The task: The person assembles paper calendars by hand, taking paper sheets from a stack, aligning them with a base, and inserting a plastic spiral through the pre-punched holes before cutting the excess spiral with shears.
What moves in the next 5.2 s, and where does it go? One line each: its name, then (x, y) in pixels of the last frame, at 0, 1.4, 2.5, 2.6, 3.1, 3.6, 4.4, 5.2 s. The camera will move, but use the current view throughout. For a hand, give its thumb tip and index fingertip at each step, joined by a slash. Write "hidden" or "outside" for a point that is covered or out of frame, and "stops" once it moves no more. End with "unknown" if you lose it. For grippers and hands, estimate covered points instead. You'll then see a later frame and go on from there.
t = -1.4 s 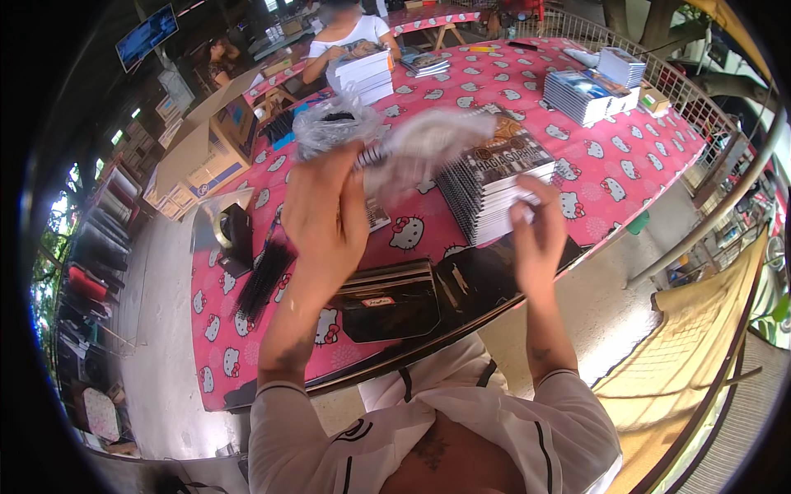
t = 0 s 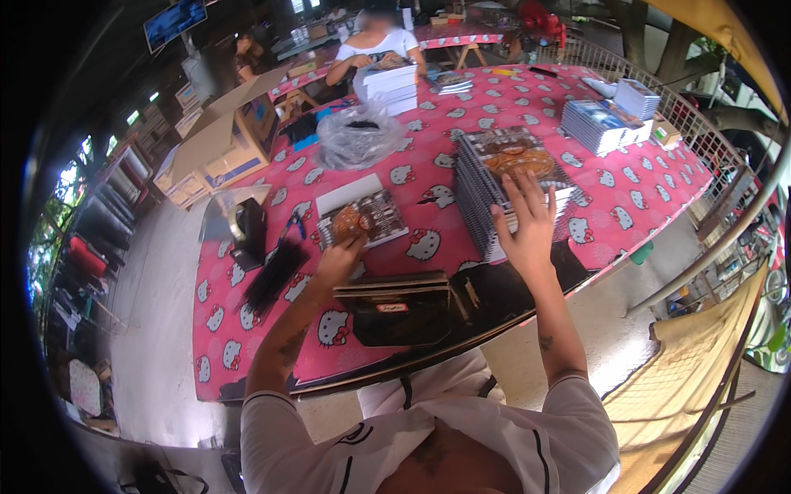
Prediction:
calendar booklet with brown picture cover: (361, 221) (415, 281) (415, 279) (414, 279) (417, 277) (419, 278) (417, 273) (405, 282)
black plastic spiral coil: hidden hidden (339, 292) (340, 293) (340, 291) (344, 284) hidden (368, 281)
left hand: (367, 249)/(368, 236) (319, 281)/(312, 270) (345, 297)/(344, 290) (344, 293)/(343, 295) (341, 288)/(342, 293) (345, 286)/(342, 283) (375, 304)/(344, 271) (406, 327)/(384, 281)
right hand: (501, 208)/(508, 183) (441, 287)/(444, 260) (367, 285)/(367, 279) (368, 284)/(369, 280) (368, 285)/(370, 279) (368, 286)/(372, 280) (378, 290)/(380, 281) (411, 282)/(401, 268)

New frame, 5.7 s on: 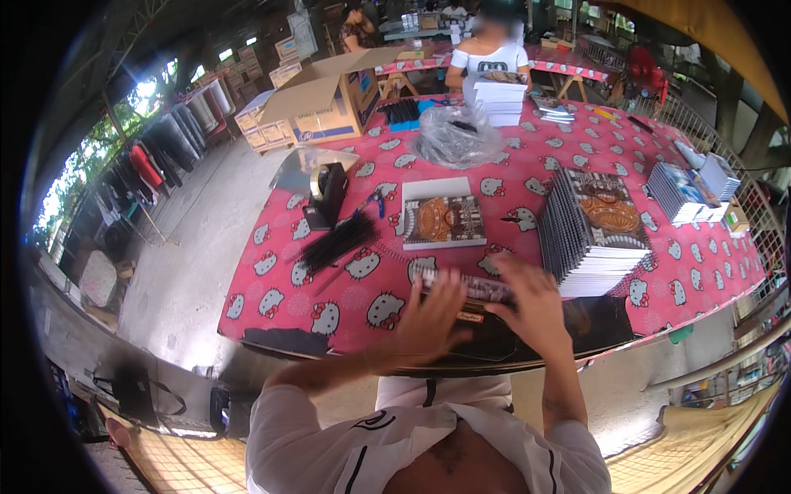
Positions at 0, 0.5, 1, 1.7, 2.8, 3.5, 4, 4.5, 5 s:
calendar booklet with brown picture cover: (472, 288) (474, 291) (459, 292) (448, 291) (581, 167) (610, 208) stops
black plastic spiral coil: (445, 277) (464, 283) (458, 286) (449, 284) hidden hidden hidden hidden hidden
left hand: (469, 331)/(463, 284) (477, 308)/(469, 258) (488, 319)/(482, 260) (494, 336)/(493, 283) (517, 183)/(538, 160) (499, 216)/(509, 200) (441, 248)/(445, 237) (445, 242)/(448, 233) (440, 222)/(443, 211)
right hand: (495, 298)/(502, 258) (498, 295)/(502, 284) (489, 301)/(500, 282) (488, 309)/(487, 301) (638, 263)/(662, 248) (675, 283)/(687, 269) (526, 290)/(523, 278) (503, 264)/(503, 249) (492, 233)/(490, 219)

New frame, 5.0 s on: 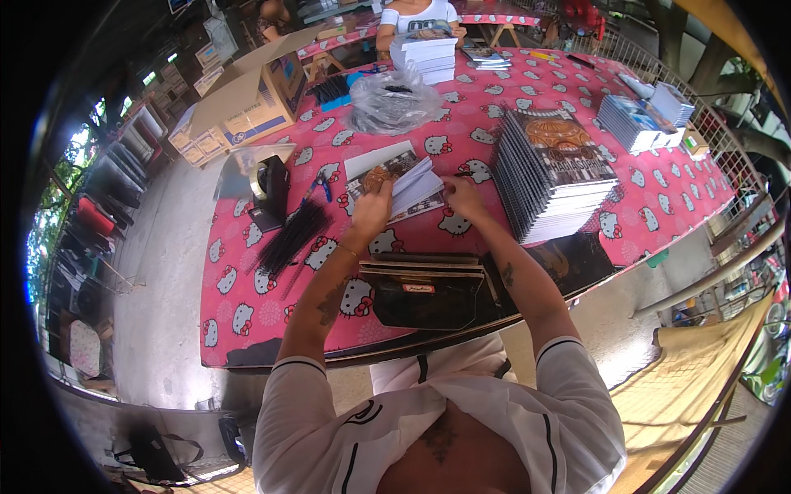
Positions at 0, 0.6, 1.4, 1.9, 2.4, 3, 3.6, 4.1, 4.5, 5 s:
calendar booklet with brown picture cover: (398, 183) (405, 176) (478, 254) (424, 266) (442, 259) stops
black plastic spiral coil: hidden hidden hidden hidden (300, 247) (362, 258) (370, 253) (378, 252) (384, 255) (399, 253)
left hand: (393, 192)/(394, 181) (393, 170)/(400, 152) (443, 243)/(473, 218) (378, 264)/(370, 235) (320, 243)/(311, 232) (371, 259)/(369, 247) (381, 259)/(376, 253) (423, 287)/(386, 248) (420, 276)/(386, 232) (435, 289)/(414, 242)
right hand: (449, 192)/(444, 179) (445, 170)/(450, 143) (480, 272)/(476, 260) (455, 283)/(468, 246) (479, 265)/(486, 235) (395, 257)/(393, 250) (397, 258)/(396, 252) (420, 257)/(414, 249) (444, 257)/(433, 243) (445, 257)/(435, 244)

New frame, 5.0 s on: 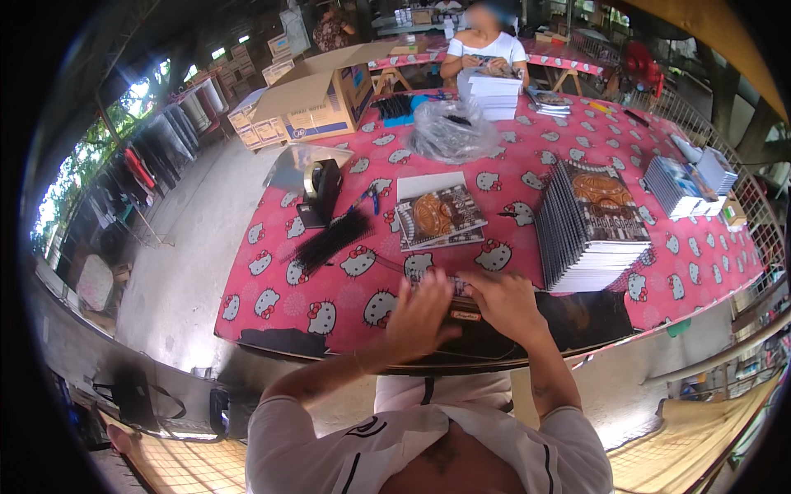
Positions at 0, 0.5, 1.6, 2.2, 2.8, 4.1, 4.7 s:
calendar booklet with brown picture cover: (463, 287) (463, 294) (447, 286) (443, 284) (440, 284) (530, 205) (602, 199)
black plastic spiral coil: (426, 278) (453, 288) (447, 279) (445, 277) (442, 278) hidden hidden
left hand: (454, 318)/(443, 270) (461, 337)/(454, 292) (481, 331)/(476, 280) (490, 330)/(487, 282) (485, 294)/(479, 286) (482, 188)/(482, 169) (611, 171)/(604, 142)
right hand: (469, 290)/(462, 276) (500, 296)/(511, 253) (485, 302)/(484, 290) (492, 302)/(495, 282) (500, 292)/(497, 289) (635, 262)/(655, 242) (677, 231)/(692, 219)

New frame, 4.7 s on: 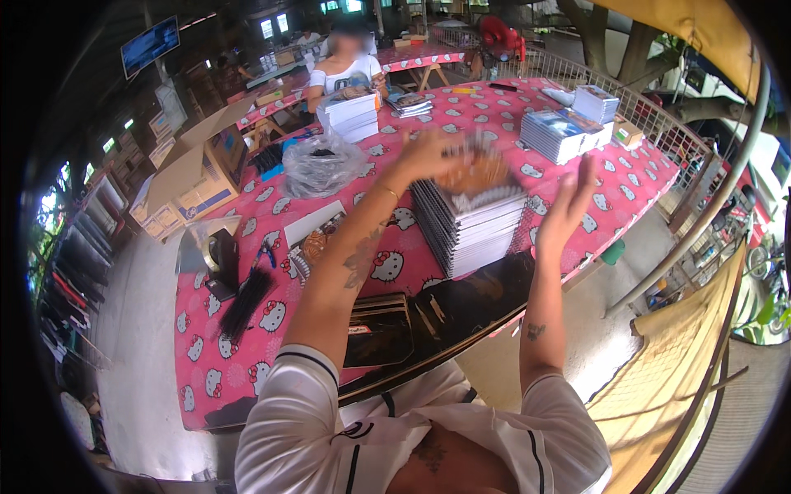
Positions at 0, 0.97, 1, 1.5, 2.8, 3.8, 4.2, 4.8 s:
calendar booklet with brown picture cover: (316, 245) (332, 247) (346, 247) (383, 276) (368, 299) (364, 300) (371, 297) (371, 296)
black plastic spiral coil: hidden hidden hidden hidden (295, 322) (311, 309) (321, 305) (331, 301)
left hand: (470, 147)/(459, 123) (301, 242)/(309, 224) (302, 242)/(311, 223) (341, 282)/(348, 258) (303, 318)/(299, 308) (326, 312)/(317, 300) (339, 317)/(319, 298) (355, 313)/(317, 282)
right hand: (548, 175)/(564, 157) (393, 262)/(401, 234) (397, 264)/(402, 242) (406, 293)/(403, 272) (330, 308)/(329, 302) (348, 306)/(340, 297) (352, 300)/(347, 296) (353, 299)/(347, 293)

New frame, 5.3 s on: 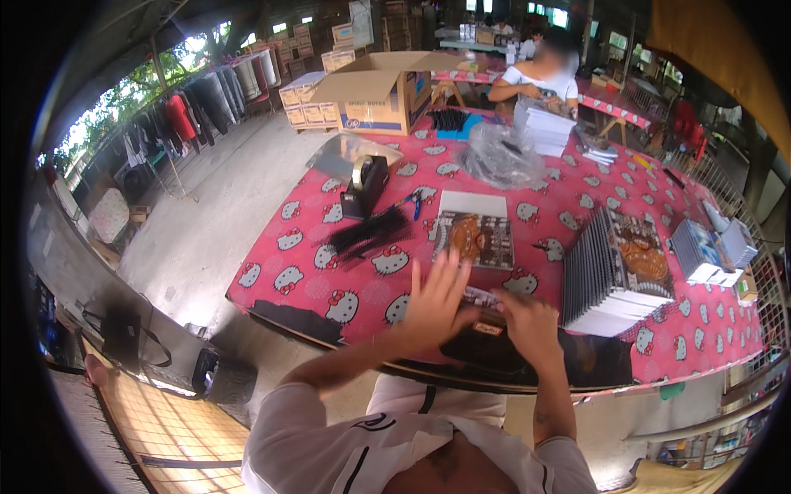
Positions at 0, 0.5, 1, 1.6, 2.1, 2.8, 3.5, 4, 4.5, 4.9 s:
calendar booklet with brown picture cover: (501, 305) (492, 313) (499, 312) (475, 307) (463, 300) (464, 302) (463, 300) (501, 289) (636, 254) (633, 252)
black plastic spiral coil: (470, 291) (475, 301) (494, 303) (478, 301) (468, 296) (467, 298) (466, 296) hidden hidden hidden
left hand: (476, 314)/(461, 263) (477, 341)/(477, 288) (482, 337)/(483, 294) (478, 354)/(488, 308) (493, 342)/(497, 295) (498, 326)/(506, 297) (486, 314)/(495, 303) (493, 272)/(503, 255) (609, 256)/(629, 257) (518, 243)/(526, 235)
right hand: (504, 307)/(498, 293) (495, 315)/(494, 299) (508, 325)/(524, 288) (502, 317)/(518, 294) (498, 324)/(498, 310) (510, 325)/(508, 309) (507, 315)/(513, 311) (622, 314)/(640, 298) (652, 293)/(666, 278) (678, 334)/(695, 321)

